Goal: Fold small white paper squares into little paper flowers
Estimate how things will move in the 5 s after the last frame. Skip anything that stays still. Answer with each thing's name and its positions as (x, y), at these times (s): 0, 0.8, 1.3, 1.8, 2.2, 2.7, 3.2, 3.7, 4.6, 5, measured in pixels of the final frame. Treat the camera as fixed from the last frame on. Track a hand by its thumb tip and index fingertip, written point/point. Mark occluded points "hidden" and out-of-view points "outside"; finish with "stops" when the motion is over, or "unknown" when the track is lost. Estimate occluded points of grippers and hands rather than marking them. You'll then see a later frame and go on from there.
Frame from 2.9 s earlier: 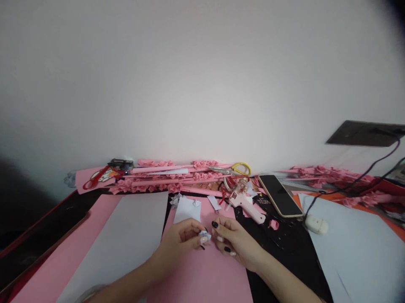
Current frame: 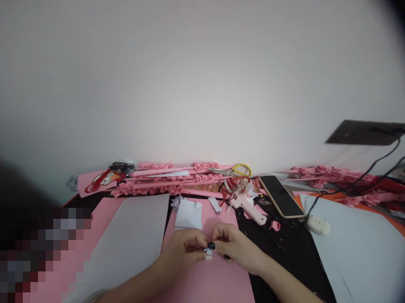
small white paper flower: (208, 251) (209, 253) (204, 238) (204, 245) (204, 247) (207, 248) (207, 252) (208, 254) (204, 246) (205, 246)
left hand: (209, 258)/(207, 254) (211, 261)/(206, 253) (206, 243)/(206, 235) (206, 250)/(208, 246) (208, 253)/(209, 251) (207, 257)/(206, 251) (208, 260)/(206, 254) (210, 260)/(209, 256) (206, 253)/(206, 247) (206, 252)/(207, 248)
right hand: (209, 244)/(217, 244) (209, 248)/(218, 249) (214, 226)/(216, 231) (208, 241)/(215, 246) (208, 243)/(215, 246) (207, 241)/(215, 245) (209, 245)/(217, 247) (209, 245)/(218, 250) (209, 244)/(212, 246) (210, 244)/(216, 249)

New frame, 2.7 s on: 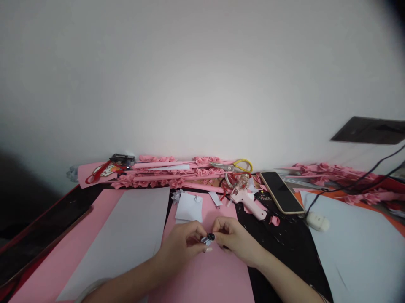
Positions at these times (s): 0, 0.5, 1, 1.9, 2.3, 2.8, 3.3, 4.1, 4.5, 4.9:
small white paper flower: (207, 241) (208, 244) (208, 246) (205, 238) (205, 238) (208, 243) (211, 250) (206, 237) (205, 241) (210, 247)
left hand: (207, 249)/(206, 243) (209, 251)/(207, 246) (210, 252)/(209, 248) (207, 245)/(207, 239) (206, 244)/(207, 240) (207, 249)/(209, 247) (211, 259)/(210, 254) (206, 242)/(206, 235) (205, 245)/(207, 242) (209, 249)/(212, 249)
right hand: (208, 234)/(216, 238) (209, 237)/(217, 240) (210, 237)/(218, 242) (210, 236)/(212, 239) (210, 237)/(216, 242) (209, 241)/(219, 240) (211, 244)/(222, 244) (209, 234)/(212, 234) (209, 237)/(215, 240) (208, 245)/(217, 244)

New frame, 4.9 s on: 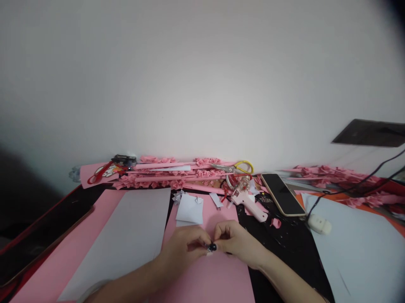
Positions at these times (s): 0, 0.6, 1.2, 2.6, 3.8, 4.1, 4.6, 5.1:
small white paper flower: (211, 248) (207, 233) (197, 210) (180, 195) stops
white paper square: (190, 209) (190, 209) (190, 209) (188, 212) (206, 229) (207, 230) (207, 242) (210, 246)
left hand: (210, 251)/(213, 251) (210, 240)/(208, 232) (192, 207)/(196, 204) (182, 205)/(189, 197) (202, 225)/(195, 247) (204, 229)/(194, 251) (209, 238)/(216, 259) (210, 246)/(213, 263)
right hand: (209, 246)/(218, 245) (219, 216)/(223, 235) (226, 208)/(223, 230) (218, 217)/(223, 233) (217, 219)/(223, 233) (214, 237)/(219, 244) (204, 263)/(218, 257) (204, 265)/(217, 261)

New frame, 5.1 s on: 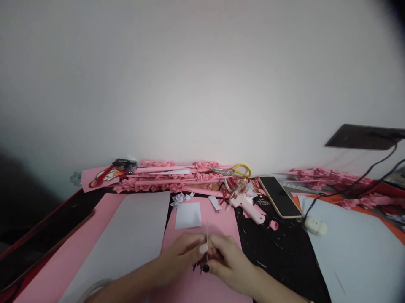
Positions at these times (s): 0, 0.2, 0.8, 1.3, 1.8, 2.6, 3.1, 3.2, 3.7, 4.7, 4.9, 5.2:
white paper square: (207, 242) (207, 241) (207, 240) (209, 243) (207, 246) (208, 248) (209, 251) (209, 251) (210, 251) (211, 247) (211, 247) (217, 225)
white paper square: hidden hidden hidden hidden hidden hidden hidden hidden hidden (206, 250) (202, 242) (191, 203)
left hand: (208, 246)/(211, 263) (209, 243)/(209, 266) (211, 245)/(213, 265) (212, 267)/(203, 272) (213, 271)/(201, 278) (209, 274)/(200, 278) (205, 280)/(198, 278) (205, 280)/(198, 278) (204, 281)/(197, 277) (207, 270)/(199, 277) (207, 251)/(202, 270) (185, 207)/(185, 225)
right hand: (203, 265)/(215, 261) (203, 259)/(213, 262) (203, 263)/(211, 265) (210, 242)/(211, 267) (212, 245)/(211, 269) (217, 240)/(215, 265) (218, 242)/(217, 265) (218, 240)/(215, 267) (219, 239)/(215, 264) (211, 259)/(210, 273) (207, 253)/(206, 272) (216, 230)/(218, 252)

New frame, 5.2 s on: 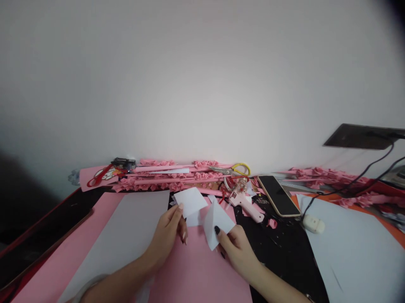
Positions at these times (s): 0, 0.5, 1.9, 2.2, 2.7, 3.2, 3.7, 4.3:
white paper square: (217, 224) (215, 223) (203, 226) stops
white paper square: (190, 202) (181, 196) (190, 201) stops
left hand: (185, 207)/(185, 224) (183, 204)/(179, 210) (200, 224)/(203, 215) (199, 222)/(205, 210) (200, 223)/(207, 228) (200, 224)/(208, 227) (199, 223)/(208, 228) (204, 238)/(213, 227)
right hand: (216, 229)/(218, 251) (214, 228)/(219, 250) (208, 229)/(216, 224) (210, 226)/(217, 225) (213, 221)/(221, 230) (214, 220)/(222, 231) (213, 223)/(222, 231) (213, 223)/(222, 232)

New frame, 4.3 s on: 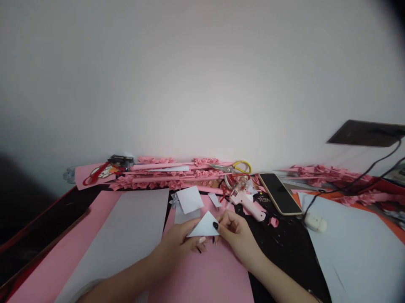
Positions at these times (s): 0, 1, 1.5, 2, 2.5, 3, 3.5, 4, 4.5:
white paper square: (206, 226) (212, 229) (213, 231) (214, 232) (213, 235) (213, 235) (213, 235) (209, 223) (208, 223)
left hand: (205, 238)/(214, 227) (199, 236)/(205, 227) (201, 235)/(205, 236) (199, 236)/(206, 231) (200, 232)/(211, 227) (202, 230)/(210, 222) (201, 229)/(209, 224) (198, 224)/(205, 218) (201, 228)/(209, 218)
right hand: (214, 224)/(223, 232) (217, 221)/(221, 226) (216, 224)/(221, 226) (217, 221)/(221, 227) (217, 225)/(224, 227) (217, 225)/(225, 226) (218, 225)/(225, 227) (218, 223)/(219, 228) (217, 230)/(213, 230)

